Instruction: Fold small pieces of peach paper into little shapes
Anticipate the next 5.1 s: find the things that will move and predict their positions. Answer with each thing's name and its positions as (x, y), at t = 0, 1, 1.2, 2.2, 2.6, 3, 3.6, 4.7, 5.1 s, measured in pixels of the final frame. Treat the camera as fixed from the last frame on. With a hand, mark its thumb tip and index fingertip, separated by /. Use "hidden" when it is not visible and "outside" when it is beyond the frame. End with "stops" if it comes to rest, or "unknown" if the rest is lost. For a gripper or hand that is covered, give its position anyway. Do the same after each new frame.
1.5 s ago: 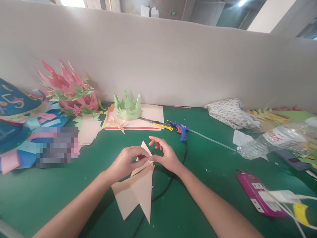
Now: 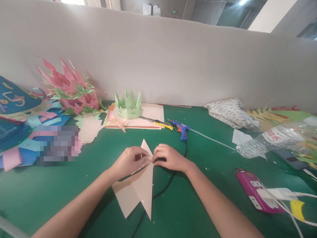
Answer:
small folded peach paper: (147, 153) (141, 157) (142, 156) (149, 134) (129, 136) (127, 138) (125, 139) (119, 141) (119, 142)
left hand: (147, 157)/(149, 161) (132, 183)/(131, 192) (115, 201)/(111, 221) (145, 203)/(156, 177) (122, 138)/(124, 136) (109, 135)/(107, 132) (117, 140)/(111, 129) (115, 138)/(112, 136) (113, 136)/(110, 139)
right hand: (153, 163)/(153, 164) (149, 161)/(140, 155) (146, 183)/(140, 181) (153, 133)/(151, 131) (139, 133)/(136, 134) (133, 136)/(131, 127) (130, 135)/(129, 129) (121, 141)/(116, 137) (123, 98)/(117, 87)

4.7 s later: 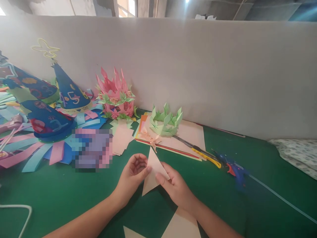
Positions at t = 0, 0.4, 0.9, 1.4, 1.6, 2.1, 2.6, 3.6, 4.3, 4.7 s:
small folded peach paper: (154, 172) (153, 172) (150, 169) (151, 177) (153, 178) (156, 175) (154, 176) (149, 160) (146, 163) (150, 160)
left hand: (151, 166)/(146, 160) (148, 163)/(143, 162) (146, 161)/(141, 162) (150, 166)/(149, 168) (151, 167)/(150, 168) (158, 183)/(154, 170) (148, 165)/(143, 158) (137, 155)/(134, 157) (138, 168)/(144, 171) (142, 173)/(149, 177)
right hand: (157, 174)/(150, 163) (177, 122)/(172, 106) (162, 147)/(157, 149) (156, 172)/(158, 162) (160, 168)/(157, 166) (155, 174)/(163, 178) (161, 166)/(164, 168) (158, 168)/(162, 160) (171, 167)/(156, 172) (159, 174)/(155, 166)

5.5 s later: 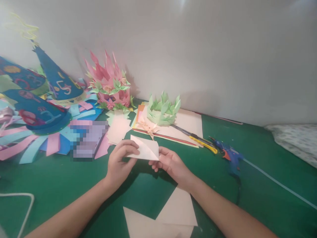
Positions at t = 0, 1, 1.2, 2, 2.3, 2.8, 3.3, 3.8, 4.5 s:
small folded peach paper: (146, 149) (145, 149) (148, 149) (149, 163) (145, 161) (148, 156) (147, 156) (144, 156) (149, 154)
left hand: (136, 152)/(138, 154) (138, 146)/(132, 140) (141, 150)/(135, 144) (141, 149)/(140, 144) (138, 150)/(137, 152) (137, 155)/(144, 146) (137, 149)/(141, 141) (138, 151)/(142, 147) (132, 140)/(144, 142)
right hand: (158, 156)/(152, 155) (160, 156)/(157, 152) (154, 164)/(156, 141) (152, 161)/(154, 147) (156, 156)/(158, 142) (166, 150)/(156, 150) (157, 156)/(153, 152) (158, 152)/(157, 154) (158, 156)/(155, 151)

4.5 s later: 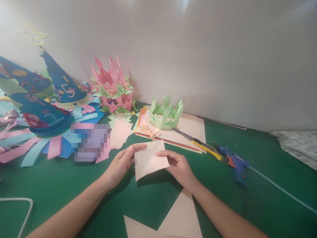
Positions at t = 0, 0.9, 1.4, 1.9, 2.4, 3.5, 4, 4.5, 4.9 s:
small folded peach paper: (151, 159) (154, 153) (153, 150) (154, 151) (153, 152) (152, 158) (151, 166) (146, 179) (148, 170)
left hand: (134, 145)/(146, 147) (140, 153)/(148, 151) (143, 154)/(143, 161) (143, 154)/(142, 159) (143, 154)/(136, 153) (143, 155)/(138, 150) (143, 168)/(143, 155) (149, 165)/(148, 169) (149, 158)/(145, 164)
right hand: (160, 162)/(157, 156) (161, 155)/(159, 159) (162, 155)/(160, 159) (163, 155)/(169, 160) (163, 153)/(167, 145) (162, 154)/(168, 162) (161, 158)/(165, 165) (154, 164)/(158, 169) (158, 157)/(162, 163)

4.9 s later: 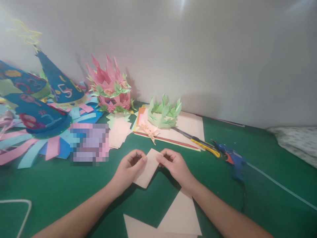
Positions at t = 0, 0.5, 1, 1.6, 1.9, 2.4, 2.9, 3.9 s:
small folded peach paper: (148, 169) (148, 169) (153, 165) (149, 162) (149, 162) (148, 163) (144, 158) (148, 155)
left hand: (148, 157)/(144, 162) (146, 155)/(143, 160) (149, 156)/(144, 161) (145, 154)/(142, 159) (145, 154)/(141, 159) (144, 158)/(150, 159) (139, 151)/(143, 149) (145, 158)/(148, 147)
right hand: (157, 155)/(161, 162) (156, 157)/(155, 157) (156, 155)/(162, 163) (154, 158)/(159, 170) (154, 159)/(159, 171) (153, 160)/(158, 171) (150, 167)/(154, 173) (152, 164)/(148, 161)

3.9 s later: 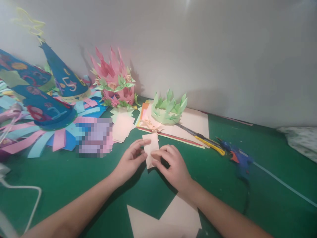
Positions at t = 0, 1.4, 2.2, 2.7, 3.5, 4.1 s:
small folded peach paper: (151, 150) (154, 154) (153, 151) (153, 150) (153, 152) (155, 156)
left hand: (148, 153)/(151, 142) (156, 166)/(157, 148) (153, 163)/(153, 144) (153, 162)/(153, 145) (152, 163)/(151, 146) (154, 168)/(156, 149)
right hand: (155, 159)/(151, 156) (158, 160)/(156, 165) (158, 158)/(155, 162) (157, 160)/(154, 162) (158, 160)/(154, 161) (162, 160)/(161, 164)

